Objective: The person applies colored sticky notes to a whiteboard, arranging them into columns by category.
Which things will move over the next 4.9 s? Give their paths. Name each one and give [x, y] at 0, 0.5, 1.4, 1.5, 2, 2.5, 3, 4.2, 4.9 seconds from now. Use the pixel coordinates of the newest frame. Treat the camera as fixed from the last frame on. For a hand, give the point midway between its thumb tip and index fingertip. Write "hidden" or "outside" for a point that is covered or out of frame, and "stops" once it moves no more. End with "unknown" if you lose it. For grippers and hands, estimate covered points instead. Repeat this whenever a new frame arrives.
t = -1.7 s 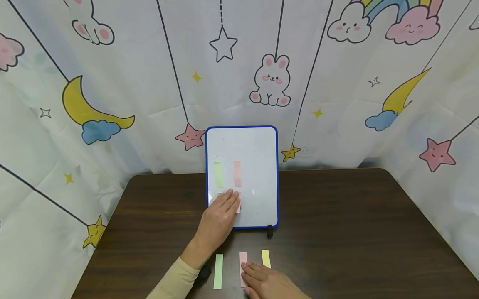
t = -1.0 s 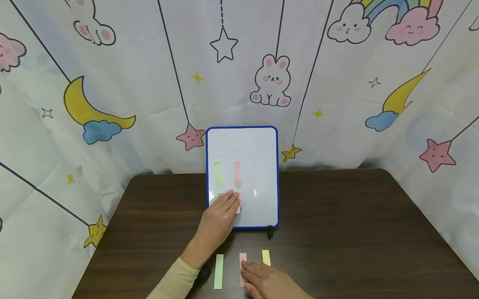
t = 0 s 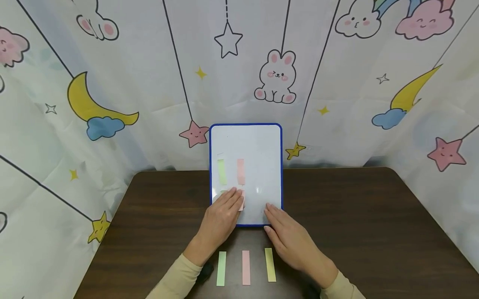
left hand: [243, 203] [243, 203] [244, 205] [244, 206] [244, 208] [245, 212] stops
right hand: [266, 221] [270, 211] stops

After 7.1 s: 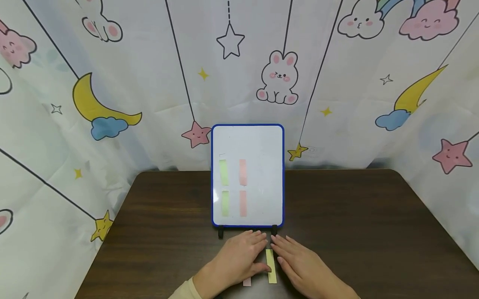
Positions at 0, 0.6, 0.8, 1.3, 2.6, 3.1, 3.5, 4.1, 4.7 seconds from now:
yellow sticky note: [272, 266] [272, 266] [272, 266] [271, 267] [270, 261] [269, 261] [270, 259] [271, 256] [270, 255]
left hand: [271, 256] [274, 267] [275, 268] [274, 271] [269, 262] [278, 267] [272, 264] stops
right hand: [276, 254] [276, 265] [276, 267] [274, 268] [275, 269] [273, 267] [273, 270] [271, 279] [271, 277]

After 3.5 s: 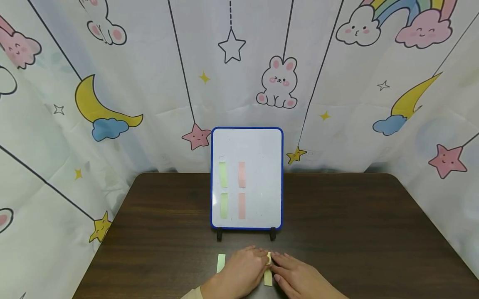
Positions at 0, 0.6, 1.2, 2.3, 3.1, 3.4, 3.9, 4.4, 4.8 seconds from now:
yellow sticky note: [269, 261] [269, 258] [269, 257] [265, 244] [259, 225] [256, 216] [258, 204] [258, 190] [259, 180]
left hand: [271, 266] [269, 268] [268, 265] [267, 245] [260, 227] [258, 217] [259, 204] [259, 191] [259, 180]
right hand: [271, 272] [270, 281] [270, 279] [268, 279] [268, 282] stops

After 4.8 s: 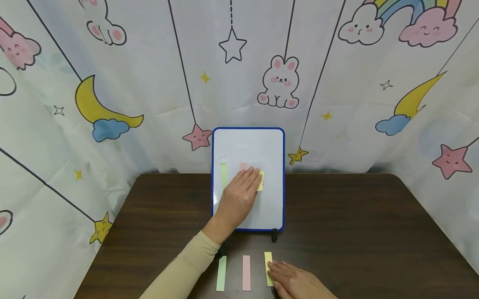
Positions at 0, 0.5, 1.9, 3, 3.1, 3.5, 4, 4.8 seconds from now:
right hand: [269, 285] [269, 286] [269, 283] [274, 236] [273, 232] [273, 222] [273, 222] unknown

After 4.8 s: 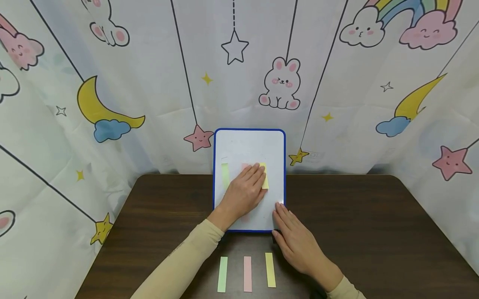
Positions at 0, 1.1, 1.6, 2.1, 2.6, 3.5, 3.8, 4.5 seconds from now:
left hand: [268, 183] [266, 191] [266, 196] [263, 218] [272, 250] [275, 275] stops

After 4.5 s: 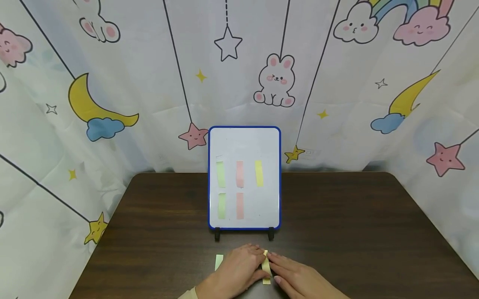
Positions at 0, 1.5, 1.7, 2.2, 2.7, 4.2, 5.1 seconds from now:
yellow sticky note: [266, 264] [267, 257] [266, 255] [263, 248] [262, 239] [257, 203] [260, 201]
left hand: [271, 272] [264, 265] [265, 262] [264, 248] [264, 239] [259, 205] [260, 203]
right hand: [273, 272] [270, 278] stops

